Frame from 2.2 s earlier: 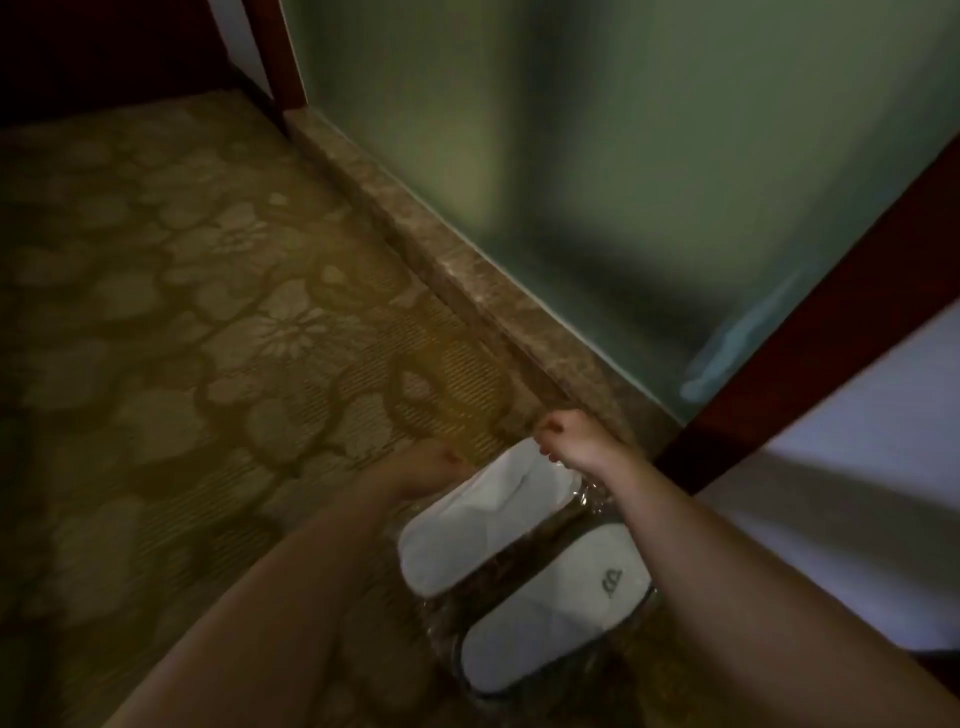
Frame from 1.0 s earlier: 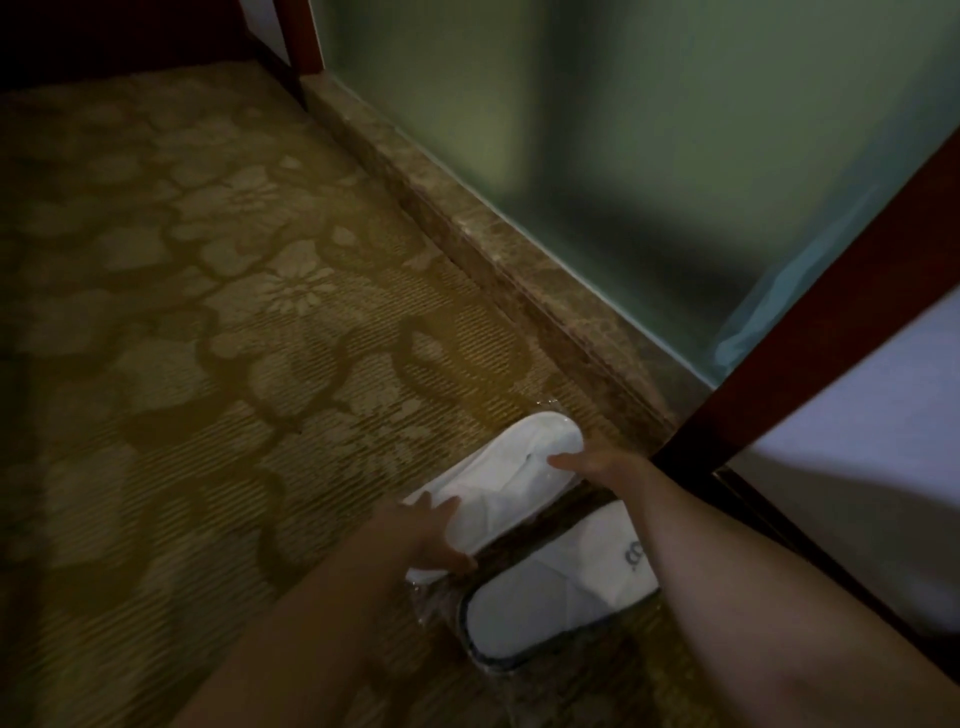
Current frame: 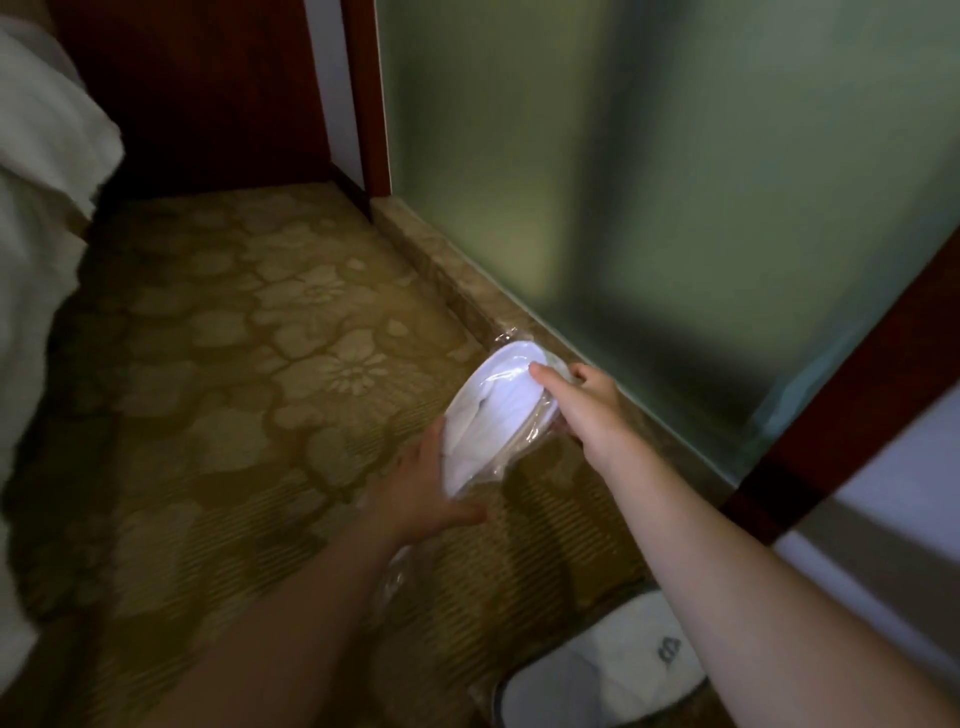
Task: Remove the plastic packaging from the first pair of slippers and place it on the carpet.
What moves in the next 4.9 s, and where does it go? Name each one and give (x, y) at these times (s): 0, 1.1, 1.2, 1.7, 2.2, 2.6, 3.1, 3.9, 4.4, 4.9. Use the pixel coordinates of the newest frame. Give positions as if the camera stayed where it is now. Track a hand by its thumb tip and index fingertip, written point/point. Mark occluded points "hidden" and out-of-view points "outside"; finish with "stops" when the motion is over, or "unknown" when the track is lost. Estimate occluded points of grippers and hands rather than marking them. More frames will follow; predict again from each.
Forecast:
white slipper with folded strap: (480, 428) (436, 432) (435, 433) (436, 438) (402, 460) (417, 470) (414, 448) (417, 442) (424, 442) (441, 437)
white slipper with flower logo: (518, 443) (471, 449) (473, 449) (508, 440) (494, 470) (508, 505) (501, 471) (509, 466) (519, 471) (536, 465)
clear plastic slipper bag: (483, 435) (440, 440) (439, 441) (447, 442) (430, 462) (428, 474) (446, 452) (445, 451) (440, 449) (454, 443)
left hand: (498, 516)/(445, 410) (445, 488)/(417, 427) (448, 488)/(419, 427) (449, 503)/(408, 406) (433, 517)/(398, 409) (433, 532)/(426, 416) (425, 519)/(395, 405) (432, 509)/(402, 394) (437, 518)/(405, 396) (438, 486)/(397, 397)
right hand: (532, 367)/(543, 375) (510, 407)/(507, 399) (514, 393)/(507, 391) (587, 361)/(573, 363) (569, 365)/(558, 361) (529, 422)/(535, 426) (597, 383)/(592, 400) (549, 381)/(542, 387) (535, 405)/(529, 405) (551, 397)/(546, 390)

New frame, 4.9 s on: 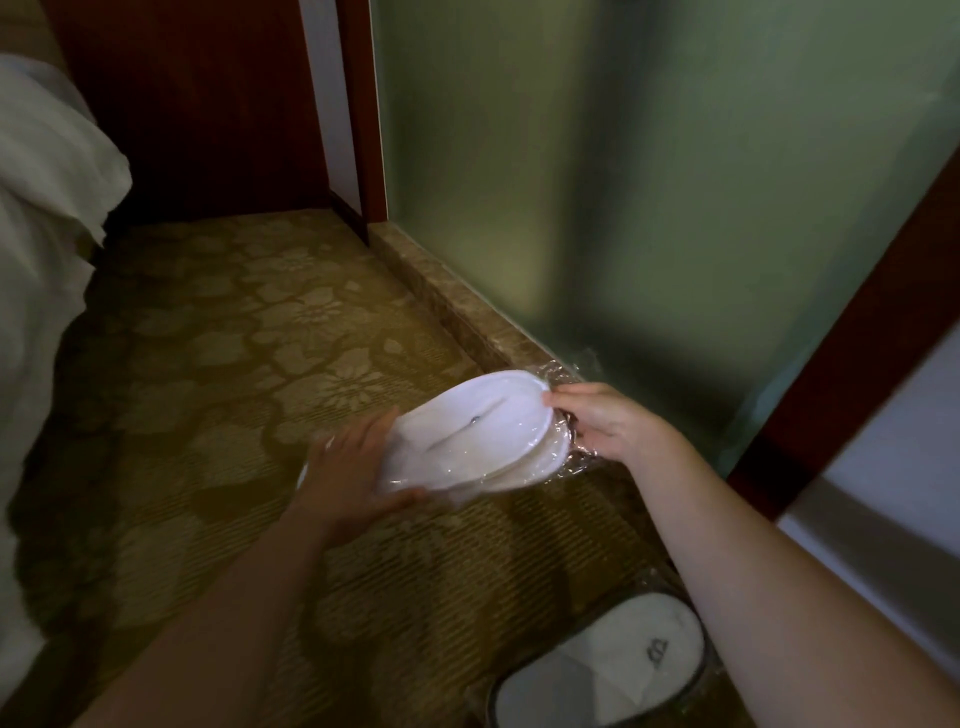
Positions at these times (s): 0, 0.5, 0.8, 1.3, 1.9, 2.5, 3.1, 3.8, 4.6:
white slipper with folded strap: (435, 441) (458, 435) (449, 429) (468, 433) (545, 404) (585, 359) (543, 385) (498, 499) (480, 482)
white slipper with flower logo: (525, 468) (532, 467) (529, 464) (541, 459) (581, 449) (585, 409) (559, 431) (546, 510) (516, 497)
clear plastic slipper bag: (447, 446) (466, 437) (457, 434) (420, 458) (359, 458) (404, 461) (484, 512) (486, 492) (486, 492)
left hand: (432, 487)/(394, 407) (335, 424)/(337, 456) (328, 426)/(338, 445) (280, 463)/(282, 476) (260, 475)/(249, 477) (301, 480)/(318, 479) (427, 529)/(432, 535) (474, 507)/(421, 443) (495, 515)/(461, 458)
right hand: (538, 404)/(534, 398) (562, 401)/(557, 404) (555, 391)/(552, 402) (560, 380)/(565, 389) (638, 389)/(644, 405) (670, 391)/(669, 400) (628, 411)/(629, 425) (576, 426)/(587, 429) (545, 404)/(549, 419)

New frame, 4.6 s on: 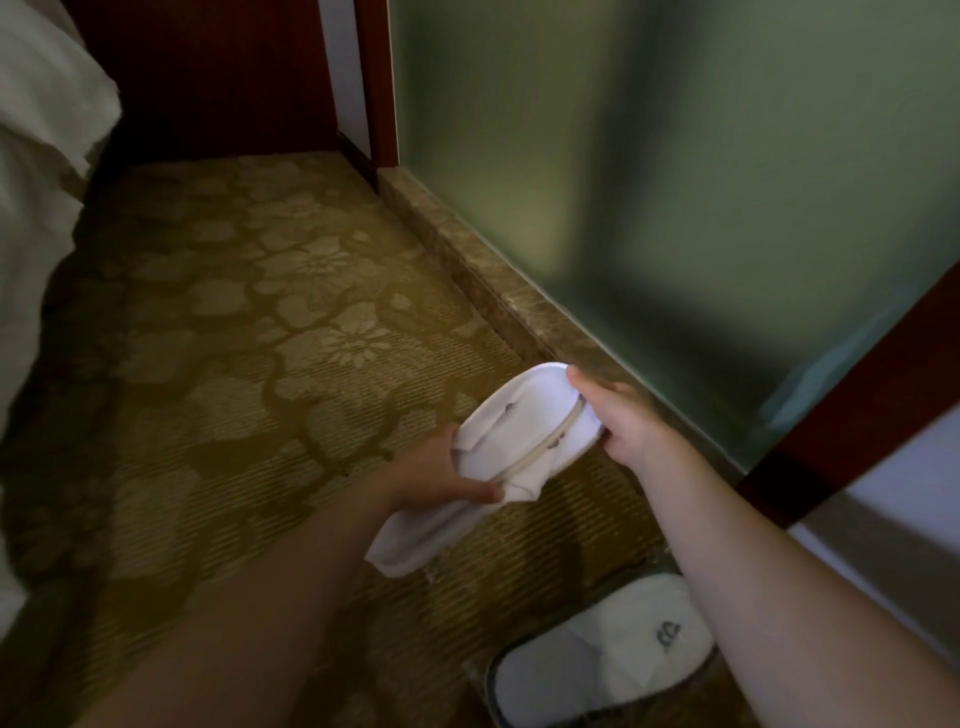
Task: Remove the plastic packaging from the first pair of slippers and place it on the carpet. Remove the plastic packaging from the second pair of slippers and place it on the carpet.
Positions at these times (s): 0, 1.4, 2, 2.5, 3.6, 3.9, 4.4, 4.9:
white slipper with folded strap: (487, 450) (247, 515) (289, 615) (271, 645) (185, 633) stops
white slipper with flower logo: (528, 473) (320, 602) (297, 481) (233, 534) (210, 532) stops
dark-trimmed white slipper: (603, 651) (603, 651) (603, 651) (603, 651) (603, 651) (603, 651) (604, 655) (595, 688)
clear plastic slipper bag: (598, 651) (598, 651) (598, 651) (598, 651) (598, 651) (598, 651) (603, 663) (594, 696)
left hand: (503, 489)/(468, 425) (201, 568)/(187, 487) (219, 672)/(236, 564) (192, 708)/(198, 605) (444, 501)/(438, 477) (567, 556)/(548, 512) (608, 699)/(569, 594) (623, 686)/(559, 659)
right hand: (564, 370)/(566, 387) (389, 490)/(381, 496) (363, 478)/(363, 466) (294, 510)/(298, 481) (471, 449)/(460, 462) (601, 483)/(602, 503) (648, 563)/(651, 560) (678, 564)/(673, 552)

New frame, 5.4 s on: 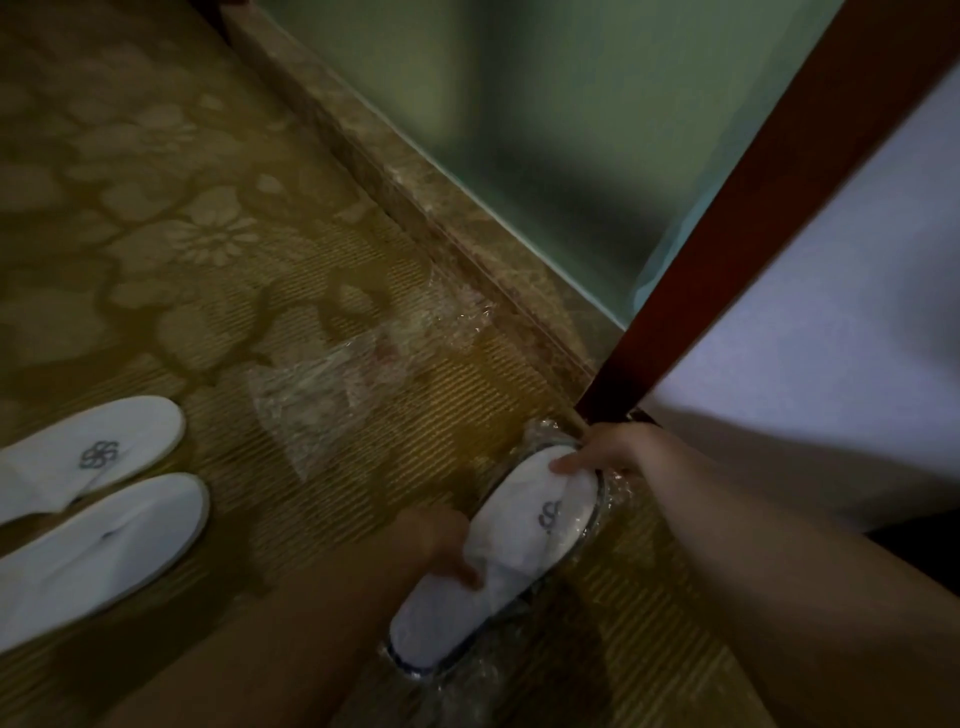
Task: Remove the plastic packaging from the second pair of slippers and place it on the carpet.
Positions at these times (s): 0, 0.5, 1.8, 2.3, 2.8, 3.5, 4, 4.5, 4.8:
dark-trimmed white slipper: (495, 555) (462, 476) (204, 373) (214, 384) (223, 397) (263, 392) (278, 380) (242, 395) (258, 394)
dark-trimmed white slipper: hidden hidden (190, 421) (193, 443) hidden hidden hidden hidden hidden
clear plastic slipper bag: (495, 561) (464, 483) (227, 393) (235, 395) (252, 396) (284, 392) (322, 373) (285, 386) (296, 386)
left hand: (489, 577)/(459, 540) (476, 431)/(452, 432) (175, 260)/(206, 294) (194, 270)/(215, 311) (221, 301)/(200, 340) (267, 331)/(255, 333) (270, 333)/(246, 342) (233, 341)/(226, 347) (260, 344)/(232, 351)
right hand: (544, 467)/(574, 444) (485, 362)/(497, 362) (303, 239)/(285, 202) (313, 207)/(308, 227) (319, 225)/(339, 203) (365, 243)/(363, 260) (463, 256)/(450, 264) (376, 261)/(347, 262) (390, 278)/(368, 272)

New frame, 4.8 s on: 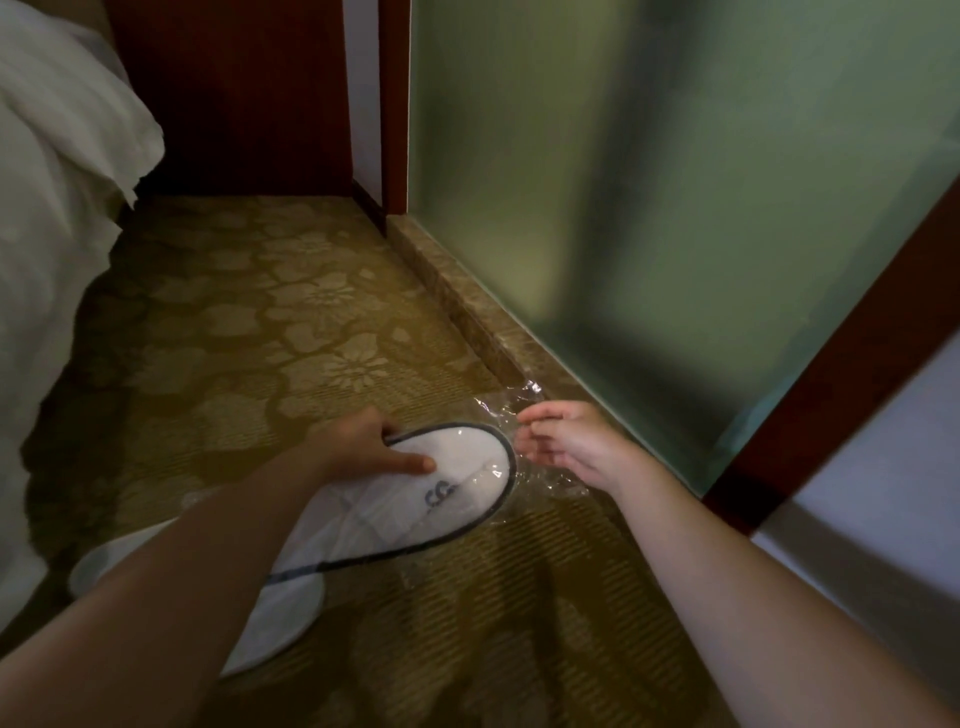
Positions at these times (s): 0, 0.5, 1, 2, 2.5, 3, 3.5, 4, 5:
dark-trimmed white slipper: (390, 501) (393, 501) (421, 483) (527, 417) (520, 428) (595, 418) (616, 368) (591, 387) (543, 482)
dark-trimmed white slipper: hidden hidden hidden (521, 456) (523, 470) (594, 456) (598, 409) (579, 424) hidden
clear plastic slipper bag: (413, 500) (407, 501) (418, 494) (465, 425) (459, 433) (397, 419) (454, 416) (523, 502) (528, 569)
left hand: (439, 464)/(409, 465) (443, 459)/(405, 463) (447, 450)/(394, 451) (377, 411)/(357, 422) (343, 429)/(346, 426) (292, 412)/(283, 412) (341, 416)/(340, 419) (418, 493)/(415, 507) (489, 466)/(466, 438)
right hand: (530, 430)/(515, 423) (503, 454)/(505, 438) (521, 416)/(517, 424) (643, 403)/(631, 424) (599, 409)/(612, 416) (670, 407)/(681, 416) (697, 399)/(705, 412) (672, 410)/(679, 421) (631, 414)/(629, 424)

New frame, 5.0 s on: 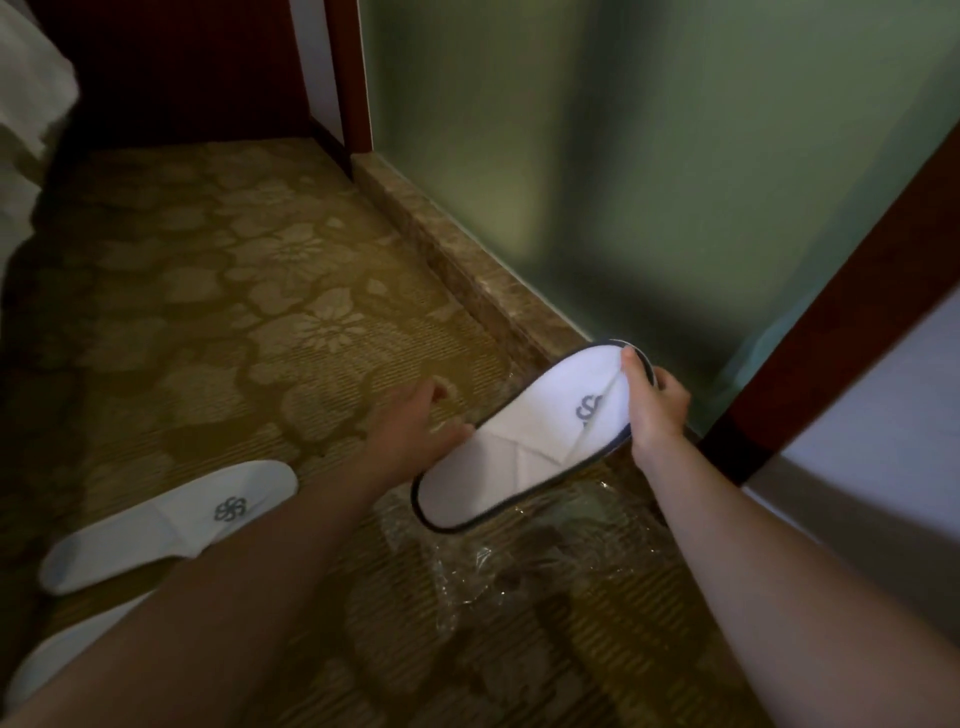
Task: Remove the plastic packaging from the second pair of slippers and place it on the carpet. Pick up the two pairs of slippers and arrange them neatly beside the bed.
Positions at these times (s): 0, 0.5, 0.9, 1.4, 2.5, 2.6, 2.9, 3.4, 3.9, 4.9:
dark-trimmed white slipper: (533, 435) (489, 460) (453, 417) (461, 411) hidden hidden hidden hidden hidden hidden
dark-trimmed white slipper: hidden hidden (405, 431) (349, 434) hidden hidden hidden hidden hidden hidden
left hand: (471, 423)/(445, 395) (482, 390)/(484, 413) (432, 359)/(440, 379) (328, 382)/(327, 400) unknown
right hand: (625, 354)/(623, 366) (584, 341)/(559, 366) (458, 389)/(472, 393) (462, 359)/(474, 378) unknown

